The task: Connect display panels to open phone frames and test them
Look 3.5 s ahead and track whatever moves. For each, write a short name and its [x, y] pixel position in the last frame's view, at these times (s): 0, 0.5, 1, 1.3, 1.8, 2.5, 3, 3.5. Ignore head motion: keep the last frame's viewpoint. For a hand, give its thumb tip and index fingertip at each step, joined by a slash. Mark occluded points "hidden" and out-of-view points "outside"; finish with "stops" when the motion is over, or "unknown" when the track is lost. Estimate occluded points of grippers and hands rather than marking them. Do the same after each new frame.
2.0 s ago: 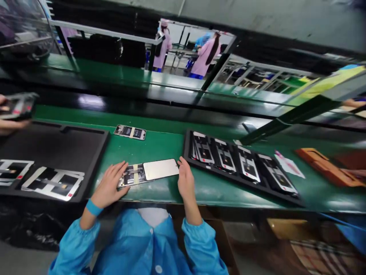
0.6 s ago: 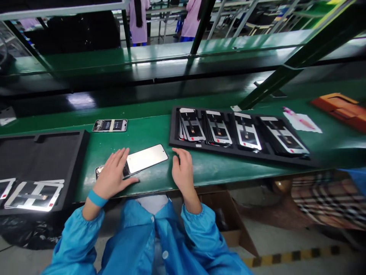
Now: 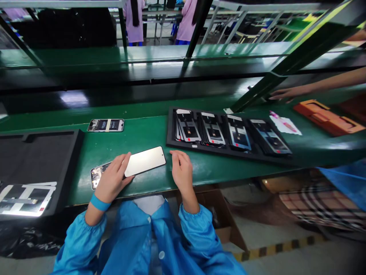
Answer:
phone display panel: [145, 160] [144, 161] [144, 162] [144, 161] [145, 161] [144, 161] [137, 164] [120, 193]
open phone frame with tape: [110, 173] [109, 174] [110, 173] [110, 173] [116, 170] [117, 170] [115, 171] [119, 167]
left hand: [132, 172]/[131, 153] [132, 172]/[130, 154] [132, 174]/[130, 153] [132, 175]/[128, 152] [111, 181]/[112, 160] [112, 183]/[111, 163] [109, 174]/[104, 172] [97, 185]/[99, 163]
right hand: [174, 154]/[168, 153] [168, 158]/[166, 161] [167, 172]/[163, 171] [172, 166]/[177, 154] [160, 164]/[164, 149] [161, 164]/[163, 150] [139, 174]/[135, 153] [120, 183]/[112, 192]

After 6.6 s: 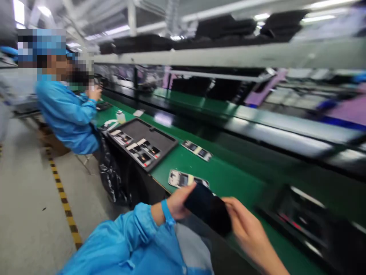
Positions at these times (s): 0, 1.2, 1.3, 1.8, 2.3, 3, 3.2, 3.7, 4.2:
phone display panel: [209, 209] [218, 189] [220, 190] [222, 190] [224, 190] [214, 192] [214, 192] [219, 192] [223, 194]
left hand: [200, 187]/[204, 196] [184, 170]/[181, 169] [179, 170]/[178, 169] [174, 181]/[180, 176] [175, 180]/[180, 179] [182, 188]/[193, 172] [187, 193]/[197, 168] [202, 197]/[215, 174] [198, 192]/[211, 175]
right hand: [222, 202]/[215, 204] [186, 176]/[182, 173] [187, 177]/[183, 175] [187, 181]/[183, 179] [188, 180]/[183, 177] [214, 204]/[216, 181] [214, 202]/[218, 178] [227, 197]/[223, 179] [253, 189]/[246, 181]

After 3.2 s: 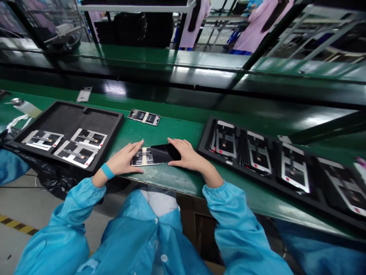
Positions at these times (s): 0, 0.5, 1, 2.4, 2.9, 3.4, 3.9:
phone display panel: [166, 154] [168, 153] [171, 154] [167, 154] [166, 154] [166, 160] [162, 160]
left hand: [143, 169]/[144, 140] [156, 165]/[160, 139] [152, 162]/[156, 142] [137, 165]/[141, 145] [136, 164]/[136, 155] [137, 162]/[136, 156] [136, 153]/[135, 156]
right hand: [167, 163]/[166, 138] [175, 153]/[170, 138] [190, 139]/[185, 134] [177, 139]/[174, 139] [178, 138]/[174, 140] [176, 140]/[173, 142] [165, 171]/[160, 153]

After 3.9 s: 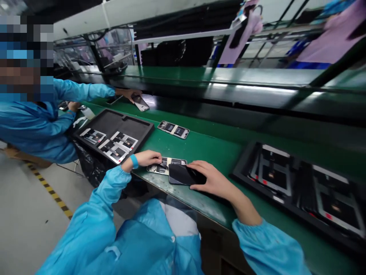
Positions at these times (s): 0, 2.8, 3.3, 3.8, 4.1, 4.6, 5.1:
phone display panel: [186, 175] hidden hidden hidden [126, 138] stops
phone display panel: hidden [272, 150] [179, 192] [194, 177] [189, 173] [203, 174] [200, 173]
right hand: [189, 187]/[185, 167] [298, 171]/[286, 167] [179, 186]/[182, 184] [210, 169]/[206, 174] [185, 167]/[185, 160] [168, 164]/[165, 162] [163, 165]/[162, 162]

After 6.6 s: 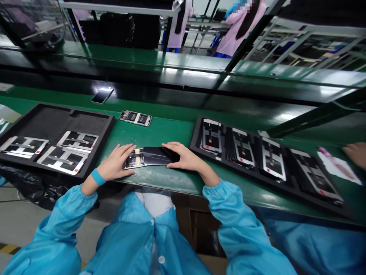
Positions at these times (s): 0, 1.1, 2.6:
phone display panel: [161, 156] [162, 156] [168, 153]
right hand: [166, 167]/[161, 145] [165, 167]/[160, 147] [203, 149]/[195, 150]

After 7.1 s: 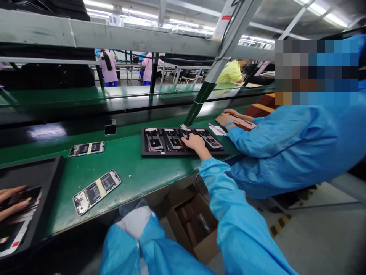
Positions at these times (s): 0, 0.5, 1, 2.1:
phone display panel: hidden [20, 200] [10, 207] [10, 207]
phone display panel: [190, 139] [196, 137] [115, 202] [125, 169]
right hand: [182, 139]/[190, 138] [198, 132]/[200, 138] unknown

